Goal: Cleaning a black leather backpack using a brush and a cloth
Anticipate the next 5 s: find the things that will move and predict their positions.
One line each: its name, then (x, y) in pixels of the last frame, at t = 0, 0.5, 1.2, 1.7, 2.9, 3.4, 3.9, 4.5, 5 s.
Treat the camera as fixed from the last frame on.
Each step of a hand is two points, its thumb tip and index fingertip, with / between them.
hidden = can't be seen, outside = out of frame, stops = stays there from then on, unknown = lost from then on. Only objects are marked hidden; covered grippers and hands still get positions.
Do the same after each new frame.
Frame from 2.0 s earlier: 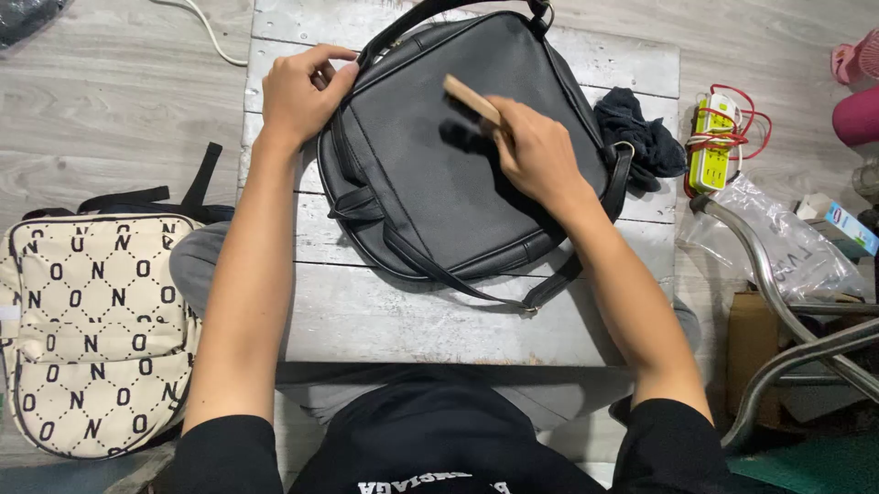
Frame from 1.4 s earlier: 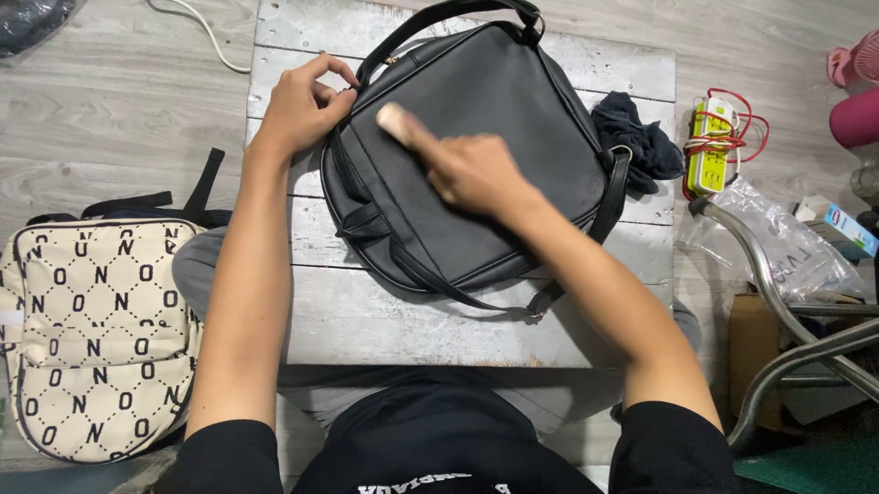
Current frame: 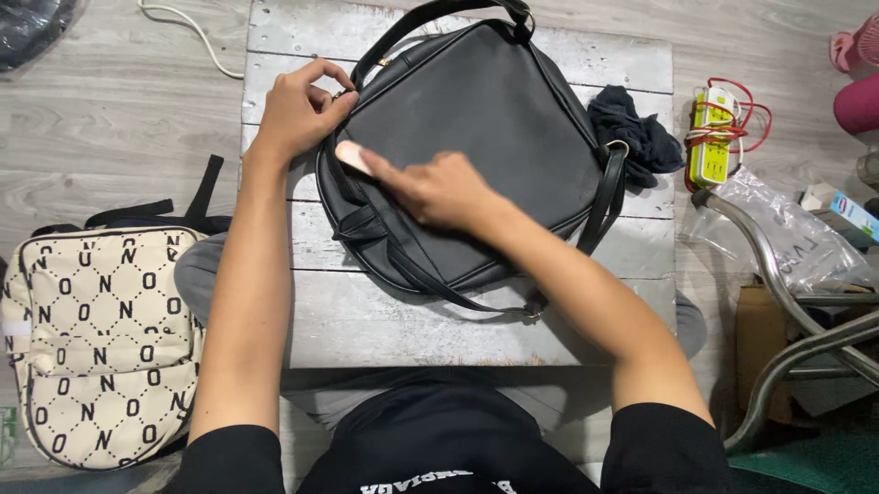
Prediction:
wooden cleaning brush: (364, 162) (389, 166) (519, 67) (506, 71) (423, 174) (441, 189) (448, 192) (420, 238) (424, 242)
right hand: (388, 184)/(365, 151) (413, 190)/(391, 154) (518, 90)/(533, 50) (504, 95)/(518, 56) (442, 207)/(419, 158) (464, 221)/(445, 186) (466, 221)/(448, 186) (451, 256)/(422, 234) (453, 257)/(426, 235)

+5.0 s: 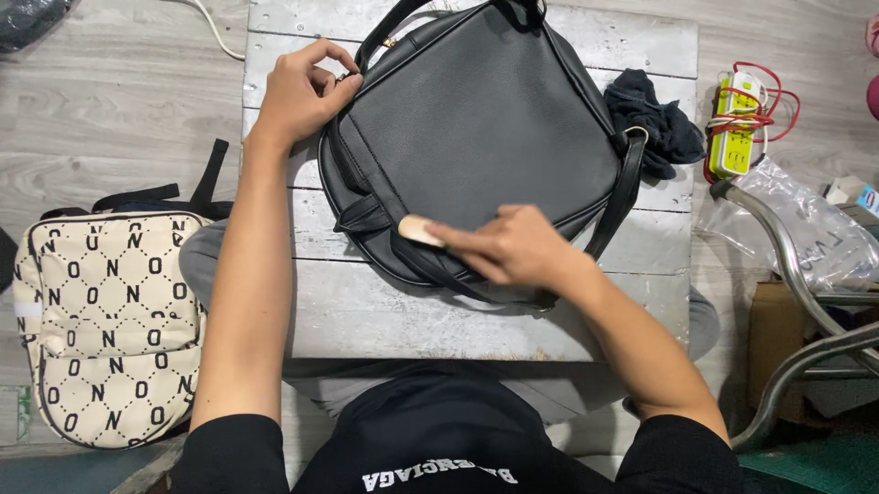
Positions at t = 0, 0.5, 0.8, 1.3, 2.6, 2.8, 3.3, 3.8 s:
wooden cleaning brush: (430, 233) (433, 223) (521, 139) (520, 137) (480, 173) (490, 138) (486, 71) (490, 166)
black leather backpack: (470, 143) (469, 142) (468, 141) (467, 142) (466, 140) (467, 140) (449, 99) (446, 105)
left hand: (353, 88)/(351, 77) (353, 88)/(351, 78) (354, 86)/(352, 75) (352, 87)/(350, 76) (356, 91)/(347, 69) (365, 94)/(349, 67) (333, 62)/(323, 51) (333, 63)/(324, 54)
right hand: (459, 249)/(432, 226) (463, 243)/(438, 222) (531, 177)/(530, 125) (529, 166)/(531, 117) (491, 197)/(480, 155) (506, 164)/(506, 126) (496, 102)/(500, 63) (503, 182)/(502, 152)

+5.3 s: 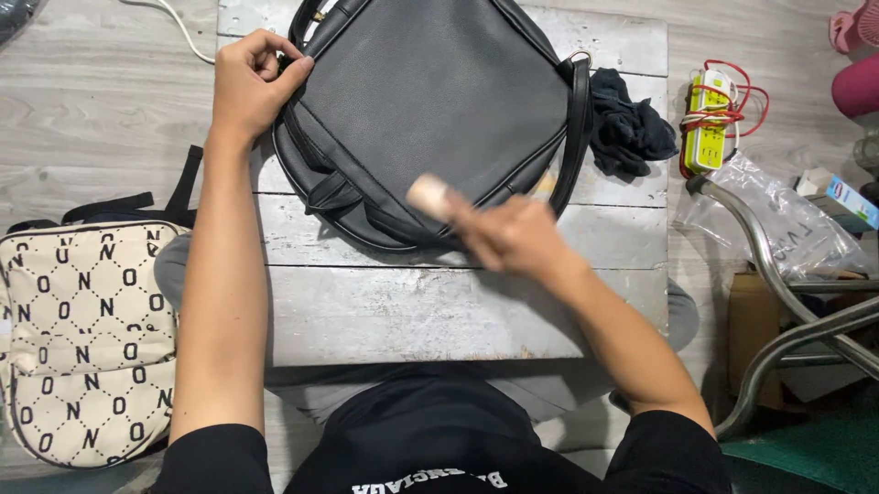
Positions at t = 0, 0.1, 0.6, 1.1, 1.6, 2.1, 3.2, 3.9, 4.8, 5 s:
wooden cleaning brush: (442, 204) (432, 217) (438, 211) (445, 200) (457, 188) (451, 195) (481, 163) (552, 110) (553, 114) (473, 187)
left hand: (304, 63)/(297, 62) (305, 65)/(295, 64) (304, 62)/(281, 70) (292, 43)/(281, 69) stops
right hand: (465, 219)/(451, 193) (463, 233)/(444, 216) (467, 224)/(446, 209) (474, 214)/(455, 197) (483, 205)/(467, 186) (479, 214)/(461, 193) (501, 175)/(488, 149) (564, 128)/(565, 103) (566, 132)/(564, 112) (505, 197)/(489, 177)

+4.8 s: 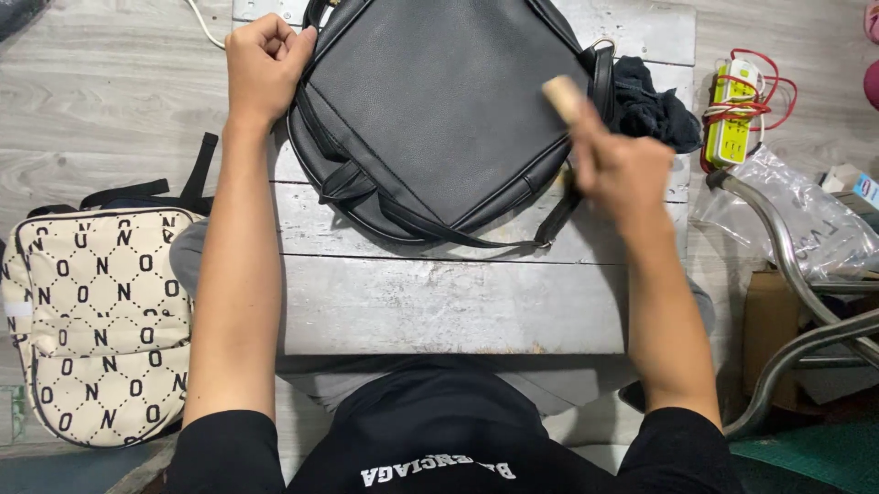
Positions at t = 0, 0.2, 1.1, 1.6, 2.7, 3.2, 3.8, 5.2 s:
wooden cleaning brush: (570, 108) (487, 179) (498, 166) (465, 194) (512, 147) (518, 144) (497, 162) (488, 168)
right hand: (583, 128)/(582, 107) (518, 190)/(503, 170) (518, 184)/(508, 175) (489, 211)/(474, 189) (533, 165)/(522, 143) (537, 162)/(531, 138) (523, 177)/(512, 156) (510, 190)/(497, 164)

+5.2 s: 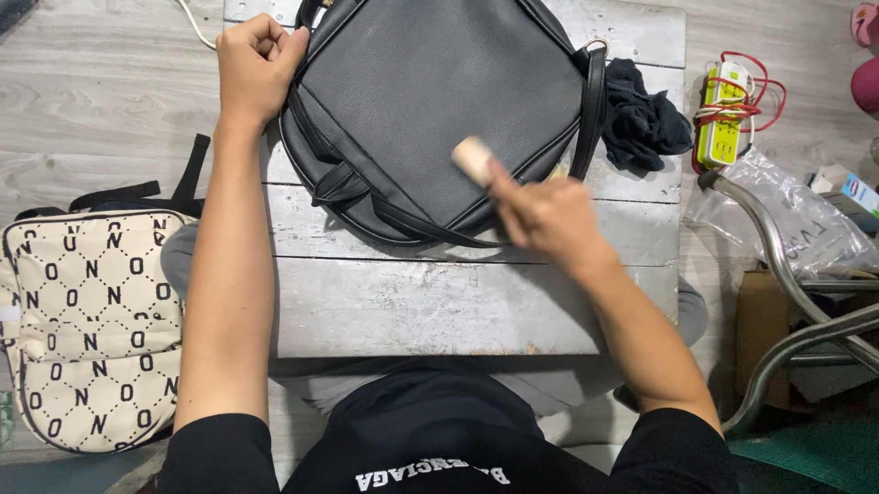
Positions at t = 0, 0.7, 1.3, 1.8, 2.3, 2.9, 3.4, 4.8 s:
wooden cleaning brush: (482, 167) (454, 201) (554, 96) (431, 214) (427, 194) (468, 96) (452, 71) (414, 1)
right hand: (504, 189)/(491, 164) (482, 212)/(464, 202) (568, 120)/(567, 90) (459, 233)/(439, 210) (455, 209)/(430, 185) (486, 121)/(464, 81) (474, 105)/(459, 56) (444, 34)/(431, 17)

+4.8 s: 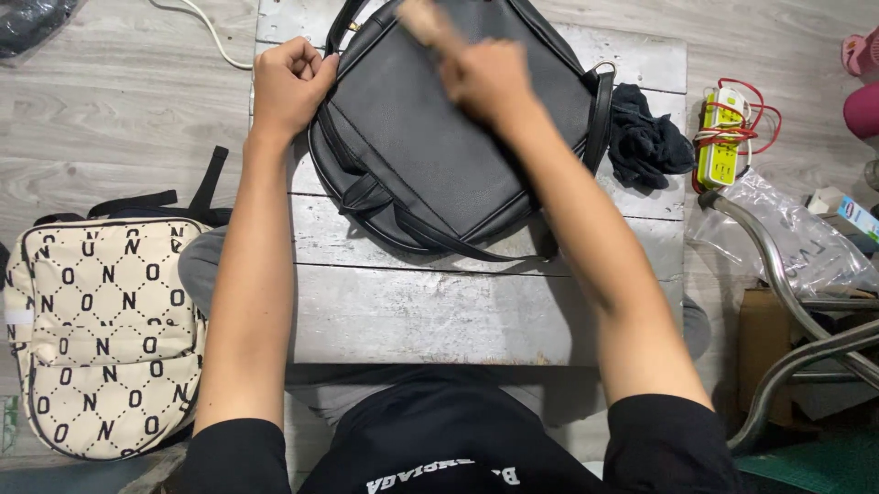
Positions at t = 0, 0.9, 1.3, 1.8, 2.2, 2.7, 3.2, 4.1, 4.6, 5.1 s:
wooden cleaning brush: (430, 26) (450, 109) (404, 181) (357, 143) (464, 234) (616, 219) (625, 236) stops
dark crumpled cloth: (647, 139) (647, 139) (647, 139) (647, 139) (647, 139) (647, 139) (647, 139) (417, 104) (343, 123) (365, 113)
left hand: (331, 62)/(320, 79) (332, 61)/(321, 79) (331, 60)/(319, 79) (330, 61)/(318, 78) (332, 59)/(321, 77) (331, 58)/(317, 77) (330, 55)/(319, 75) (343, 64)/(323, 79) (327, 66)/(308, 68) (360, 124)/(336, 77)
right hand: (457, 57)/(445, 41) (459, 127)/(444, 88) (426, 201)/(409, 162) (380, 170)/(367, 122) (487, 261)/(473, 210) (624, 239)/(626, 237) (632, 230)/(648, 214) (431, 133)/(425, 78) (363, 136)/(341, 100) (391, 112)/(356, 88)

